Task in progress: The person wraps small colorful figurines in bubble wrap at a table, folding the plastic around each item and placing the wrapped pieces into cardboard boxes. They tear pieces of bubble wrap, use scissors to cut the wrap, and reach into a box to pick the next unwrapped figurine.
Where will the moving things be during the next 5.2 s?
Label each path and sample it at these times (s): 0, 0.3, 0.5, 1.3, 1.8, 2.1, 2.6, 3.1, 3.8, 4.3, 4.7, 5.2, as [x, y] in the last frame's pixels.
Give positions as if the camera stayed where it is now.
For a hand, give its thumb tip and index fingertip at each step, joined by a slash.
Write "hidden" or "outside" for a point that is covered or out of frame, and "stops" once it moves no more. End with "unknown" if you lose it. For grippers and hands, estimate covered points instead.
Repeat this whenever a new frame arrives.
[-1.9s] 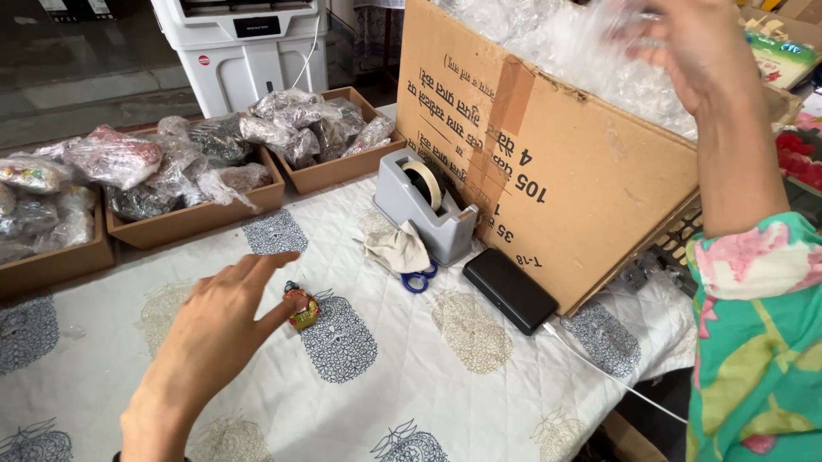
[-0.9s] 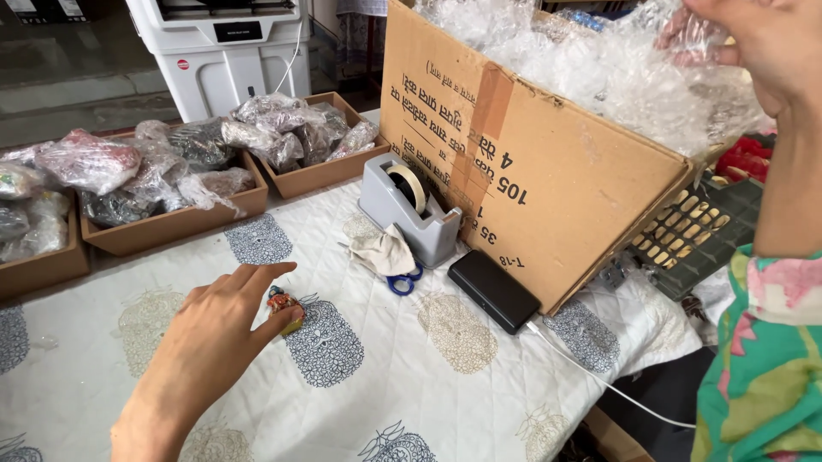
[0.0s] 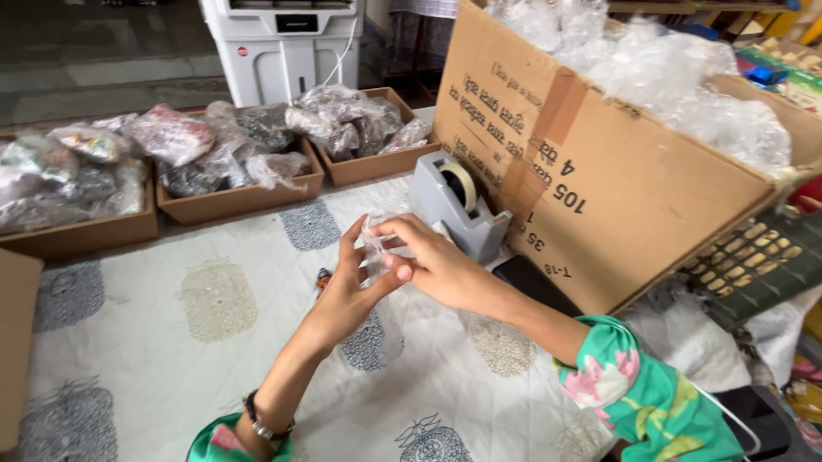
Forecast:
clear bubble wrap sheet: [383, 250] [441, 256] [543, 365] [483, 346] [412, 305] [379, 324] [346, 314] [325, 291] [343, 275] [338, 263] [288, 258] [307, 246]
left hand: [403, 271]/[362, 214] [378, 269]/[370, 233] [372, 266]/[378, 244] [434, 316]/[447, 306] [365, 278]/[375, 267] [353, 281]/[365, 268] [303, 277]/[294, 225] [266, 272]/[263, 244] [316, 278]/[292, 240] [291, 255]/[263, 243] [233, 212]/[196, 201] [279, 231]/[236, 191]
right hand: [390, 263]/[380, 232] [485, 191]/[476, 176] [568, 177]/[548, 146] [701, 97]/[689, 99] [613, 94]/[631, 109] [612, 103]/[650, 95] [335, 291]/[333, 240] [364, 233]/[355, 226] [329, 226]/[322, 215] [351, 205]/[341, 197] [334, 204]/[325, 173] [317, 211]/[311, 193]

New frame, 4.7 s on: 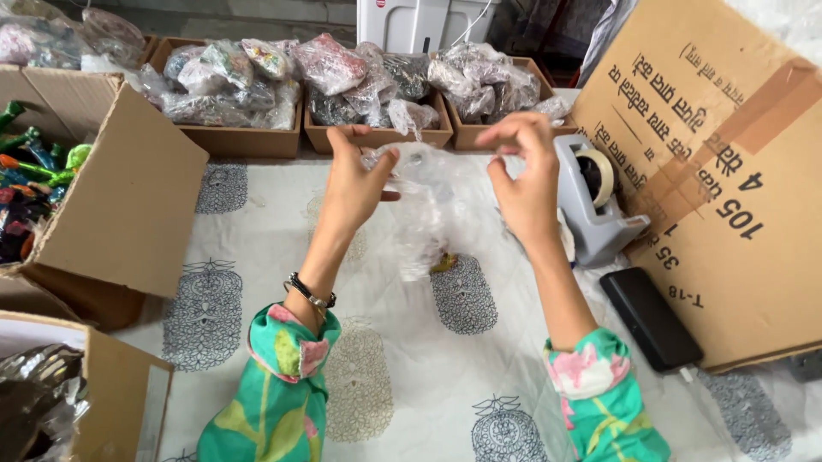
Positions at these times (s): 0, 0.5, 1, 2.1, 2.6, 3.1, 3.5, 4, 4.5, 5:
clear bubble wrap sheet: [430, 205] [461, 196] [477, 208] [458, 226] [462, 233] [455, 240] [450, 241] [426, 242] [442, 263] [447, 265]
left hand: [395, 148]/[364, 131] [445, 174]/[416, 126] [424, 184]/[451, 164] [437, 170]/[433, 166] [456, 193]/[443, 184] [444, 194]/[438, 186] [433, 190]/[427, 181] [370, 151]/[365, 148] [419, 167]/[417, 173] [434, 178]/[421, 176]
right hand: [490, 162]/[494, 127] [478, 164]/[472, 145] [481, 166]/[472, 161] [462, 195]/[461, 172] [459, 201]/[460, 163] [453, 206]/[454, 146] [448, 211]/[448, 150] [464, 226]/[458, 183] [438, 199]/[437, 167] [441, 193]/[443, 185]

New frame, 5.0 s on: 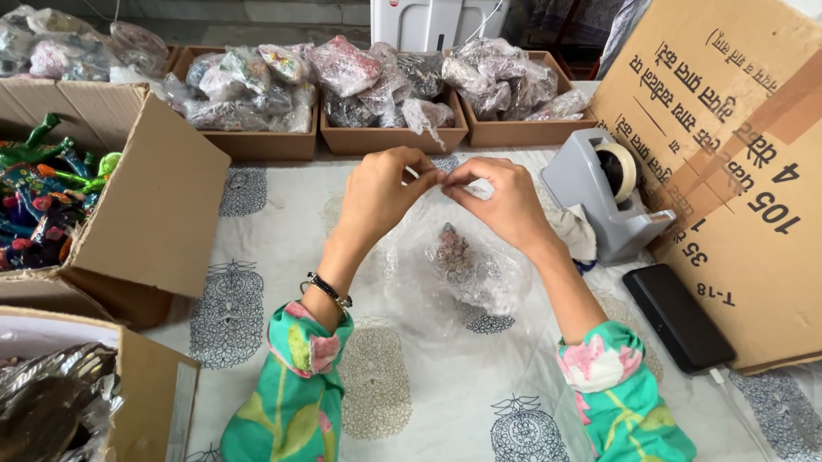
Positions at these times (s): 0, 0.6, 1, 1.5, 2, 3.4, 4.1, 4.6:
clear bubble wrap sheet: [456, 263] [447, 269] [440, 277] [455, 265] [456, 269] [464, 276] stops
small scrap of clear tape: hidden [423, 188] [372, 154] [396, 131] [363, 124] [396, 247] [414, 236] [463, 195]
left hand: [441, 176]/[429, 174] [426, 173]/[414, 184] [373, 152]/[359, 161] [392, 135]/[409, 136] [359, 119]/[363, 154] [395, 245]/[397, 244] [408, 235]/[416, 235] [461, 199]/[466, 176]
right hand: [449, 191]/[451, 183] [436, 207]/[441, 203] [432, 220]/[436, 214] [461, 189]/[465, 183] [473, 199]/[462, 198] [490, 282]/[486, 272] [514, 203]/[515, 192] [467, 197]/[471, 190]

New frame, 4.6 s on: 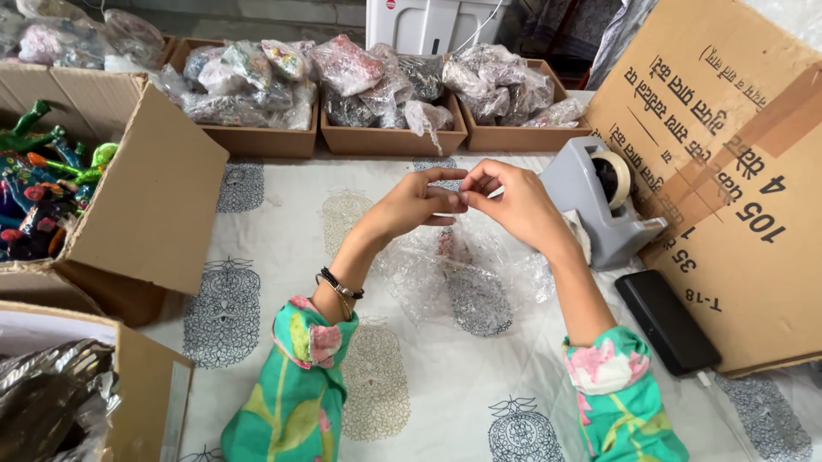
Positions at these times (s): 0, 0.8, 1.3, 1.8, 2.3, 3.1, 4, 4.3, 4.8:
small scrap of clear tape: [460, 195] [438, 186] [441, 183] [460, 180] [466, 179] [458, 173] [365, 90] [100, 69] outside
left hand: [457, 199]/[462, 176] [438, 173]/[429, 174] [434, 158]/[452, 175] [454, 179]/[454, 166] [462, 186]/[459, 154] [456, 171]/[451, 164] [391, 121]/[389, 118] [69, 77]/[144, 91] outside
right hand: [464, 197]/[468, 190] [439, 222]/[448, 193] [451, 191]/[463, 180] [466, 193]/[469, 170] [472, 182]/[472, 171] [470, 177]/[466, 161] [467, 174]/[468, 156] [464, 178]/[462, 165] [445, 183]/[444, 175]

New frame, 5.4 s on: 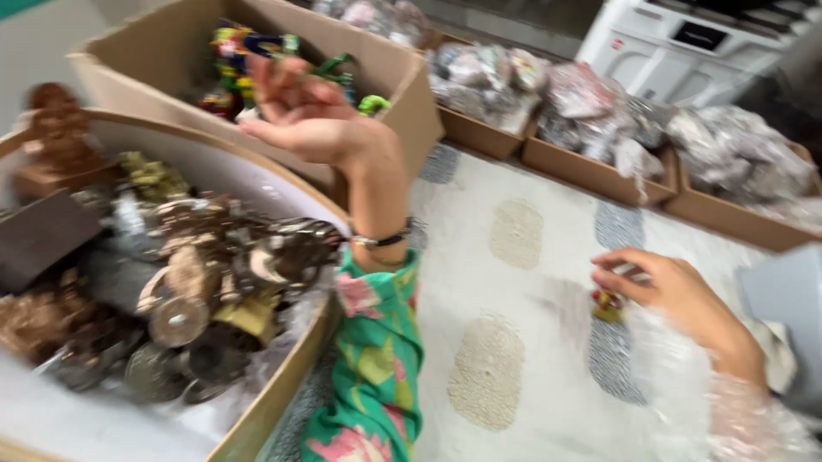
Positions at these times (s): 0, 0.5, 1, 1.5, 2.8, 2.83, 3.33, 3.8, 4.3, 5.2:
clear bubble wrap sheet: [694, 385] [608, 428] [601, 330] [597, 259] [618, 333] [618, 333] [630, 333] [624, 326] [623, 332] [608, 312]
left hand: [239, 122]/[271, 71] [534, 34]/[570, 56] [709, 276]/[711, 193] [591, 206]/[607, 185] [691, 250]/[700, 231] [687, 248]/[698, 230] [666, 232]/[686, 209] [661, 215]/[675, 201] [702, 242]/[710, 225] [691, 228]/[695, 223]
right hand: [595, 277]/[598, 271] [640, 299]/[612, 291] [691, 265]/[683, 247] [687, 262]/[688, 262] [685, 281]/[715, 235] [687, 280]/[715, 236] [714, 276]/[721, 247] [704, 267]/[702, 254] [713, 251]/[714, 234] [721, 262]/[720, 235]

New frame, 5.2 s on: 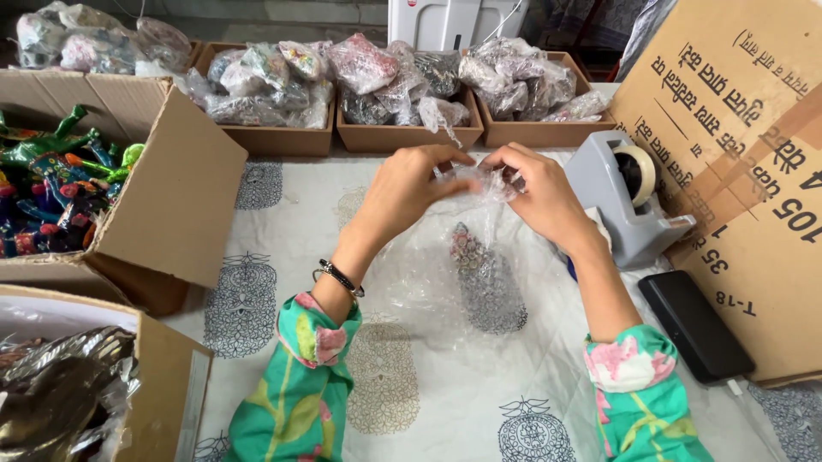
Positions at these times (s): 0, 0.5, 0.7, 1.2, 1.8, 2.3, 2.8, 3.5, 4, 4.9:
clear bubble wrap sheet: [456, 263] [458, 262] [458, 262] [473, 224] [493, 215] [479, 242] [473, 249] [482, 218] [481, 229] [463, 294]
left hand: [461, 172]/[465, 165] [474, 173]/[470, 137] [470, 163]/[459, 132] [435, 137]/[426, 120] [461, 137]/[448, 102] [471, 166]/[455, 157] [474, 156]/[470, 164] [432, 123]/[443, 119] [412, 130]/[413, 136] [467, 163]/[467, 158]
right hand: [500, 189]/[489, 167] [511, 181]/[494, 155] [514, 180]/[496, 152] [472, 176]/[469, 149] [512, 153]/[501, 143] [504, 157]/[503, 145] [496, 164]/[498, 148] [552, 128]/[552, 119] [564, 127]/[560, 121] [490, 175]/[486, 157]

